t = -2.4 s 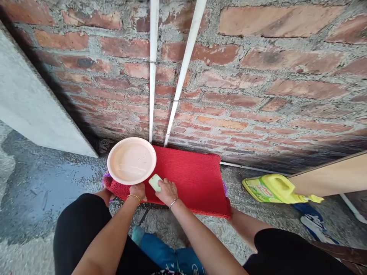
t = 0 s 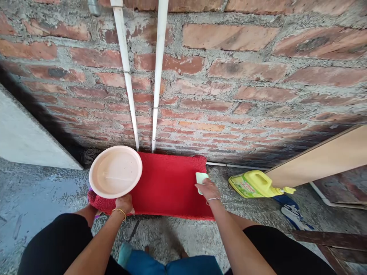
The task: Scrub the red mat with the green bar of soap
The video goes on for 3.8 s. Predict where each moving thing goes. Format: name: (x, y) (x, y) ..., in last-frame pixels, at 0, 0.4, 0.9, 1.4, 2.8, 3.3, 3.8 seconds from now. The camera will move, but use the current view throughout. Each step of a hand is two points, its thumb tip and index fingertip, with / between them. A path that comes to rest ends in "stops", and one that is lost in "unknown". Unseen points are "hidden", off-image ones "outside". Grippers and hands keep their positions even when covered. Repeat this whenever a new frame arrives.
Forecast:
pale green soap bar: (202, 181) (167, 172) (166, 169) (180, 169) (147, 161) (149, 164) (151, 167)
right hand: (195, 182)/(200, 181) (163, 176)/(168, 173) (165, 176)/(168, 171) (174, 172)/(179, 170) (147, 168)/(148, 163) unknown

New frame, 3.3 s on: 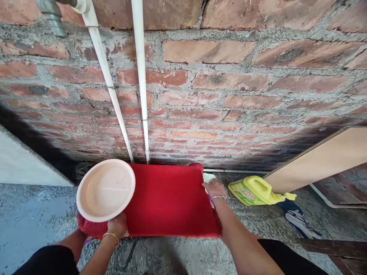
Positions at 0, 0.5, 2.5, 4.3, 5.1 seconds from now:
pale green soap bar: (143, 178) (145, 181) (120, 227) hidden hidden
left hand: (122, 236)/(125, 222) (124, 237)/(126, 223) (99, 226)/(102, 223) (117, 203)/(112, 187) (120, 202)/(115, 181)

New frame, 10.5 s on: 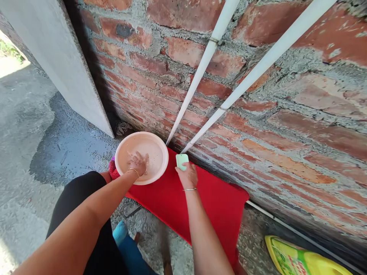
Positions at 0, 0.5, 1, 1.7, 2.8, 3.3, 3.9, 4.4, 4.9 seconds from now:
pale green soap bar: (182, 162) (232, 192) (183, 173) hidden (241, 238) (158, 192) (206, 227) (171, 220) (184, 234)
right hand: (176, 167)/(181, 164) (224, 192)/(230, 194) (175, 176)/(181, 175) unknown

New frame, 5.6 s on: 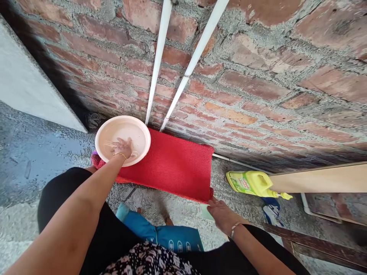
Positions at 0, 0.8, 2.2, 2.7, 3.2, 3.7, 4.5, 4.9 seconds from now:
pale green soap bar: (206, 212) (156, 154) (182, 160) (171, 151) (158, 138) (207, 152) (205, 144) (174, 140)
right hand: (216, 214)/(207, 213) (150, 161)/(156, 158) (170, 162)/(175, 161) (165, 156)/(169, 154) (155, 145)/(159, 142) (199, 154)/(203, 155) (200, 148)/(204, 148) (170, 145)/(174, 144)

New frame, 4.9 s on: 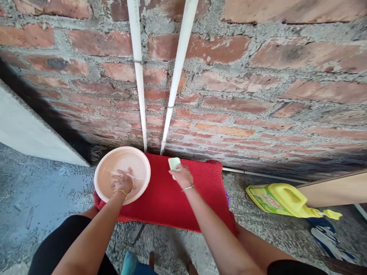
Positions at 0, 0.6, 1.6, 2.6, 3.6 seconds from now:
pale green soap bar: (174, 165) (208, 176) (186, 178) (170, 183) (151, 189)
right hand: (171, 171)/(175, 169) (202, 180)/(207, 180) (182, 185)/(187, 182) (165, 189)/(170, 187) (145, 191)/(152, 192)

